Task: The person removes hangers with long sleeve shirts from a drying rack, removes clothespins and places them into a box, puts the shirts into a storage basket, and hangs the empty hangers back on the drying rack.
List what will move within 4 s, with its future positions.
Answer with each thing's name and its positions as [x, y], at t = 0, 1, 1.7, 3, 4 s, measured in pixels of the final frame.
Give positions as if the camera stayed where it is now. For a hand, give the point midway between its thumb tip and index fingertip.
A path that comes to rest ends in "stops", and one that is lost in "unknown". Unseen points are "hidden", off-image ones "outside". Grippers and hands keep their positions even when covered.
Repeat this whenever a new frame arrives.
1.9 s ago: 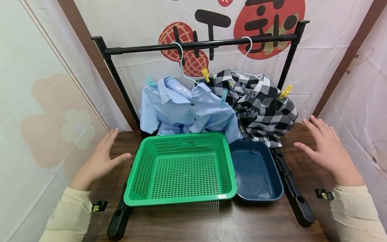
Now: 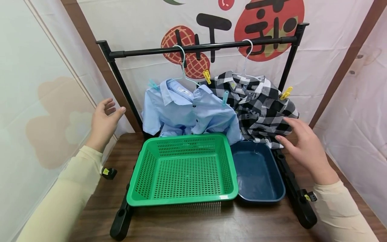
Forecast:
left hand: [110, 102] [116, 88] [117, 87] [118, 90] [118, 90]
right hand: [273, 128] [259, 111] [235, 106] [218, 108] [218, 102]

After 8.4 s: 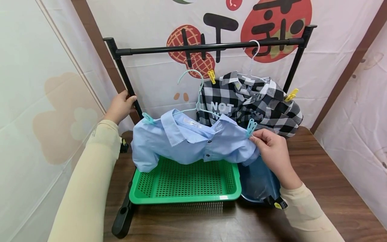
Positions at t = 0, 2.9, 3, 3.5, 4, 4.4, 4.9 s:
light blue shirt: [193, 143] [192, 151] stops
mint green hanger: [198, 107] [191, 121] [190, 122] stops
teal clothespin: [148, 119] [144, 138] [144, 140] stops
left hand: [128, 96] [127, 144] [128, 146] [130, 148] stops

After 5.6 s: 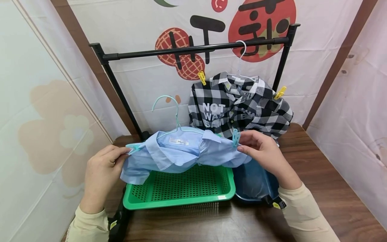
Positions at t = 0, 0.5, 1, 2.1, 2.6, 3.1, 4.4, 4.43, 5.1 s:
mint green hanger: [178, 126] [180, 128] [180, 128] [172, 124] [171, 123] [171, 123] [174, 123] stops
teal clothespin: [236, 137] [238, 140] [238, 141] [252, 137] [255, 140] [254, 147] [245, 170] stops
right hand: [230, 142] [231, 139] [232, 141] [247, 133] [246, 138] [245, 147] [223, 140] [220, 140] [171, 140]

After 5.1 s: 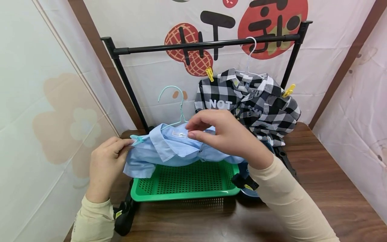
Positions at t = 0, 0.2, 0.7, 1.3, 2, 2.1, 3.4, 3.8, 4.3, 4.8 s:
light blue shirt: [186, 149] [184, 151] [181, 159] [199, 142] [194, 144] [195, 144] [201, 142] [175, 163] [172, 158] [187, 150]
mint green hanger: [182, 118] [182, 111] [183, 115] [184, 119] [184, 120] [184, 120] [184, 120] [184, 119] [184, 108] [183, 119]
teal clothespin: [138, 139] [138, 139] [138, 140] [136, 138] [133, 141] [133, 141] [131, 130] [138, 129] [158, 130] [190, 130]
right hand: [181, 134] [165, 137] [136, 138] [125, 140] [125, 145] [126, 144] [121, 134] [125, 132] [144, 133] [178, 132]

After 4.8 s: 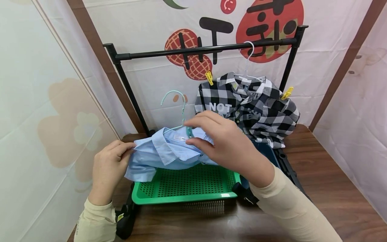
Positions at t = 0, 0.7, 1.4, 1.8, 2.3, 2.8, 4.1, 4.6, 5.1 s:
mint green hanger: [183, 122] [183, 123] [182, 122] [182, 122] [181, 121] [177, 119] [186, 127] [188, 128] [188, 131]
teal clothespin: [189, 132] [226, 135] [253, 139] [261, 140] [266, 139] [269, 146] [259, 172] stops
right hand: [178, 134] [217, 137] [247, 140] [255, 139] [259, 138] [259, 143] [235, 147] stops

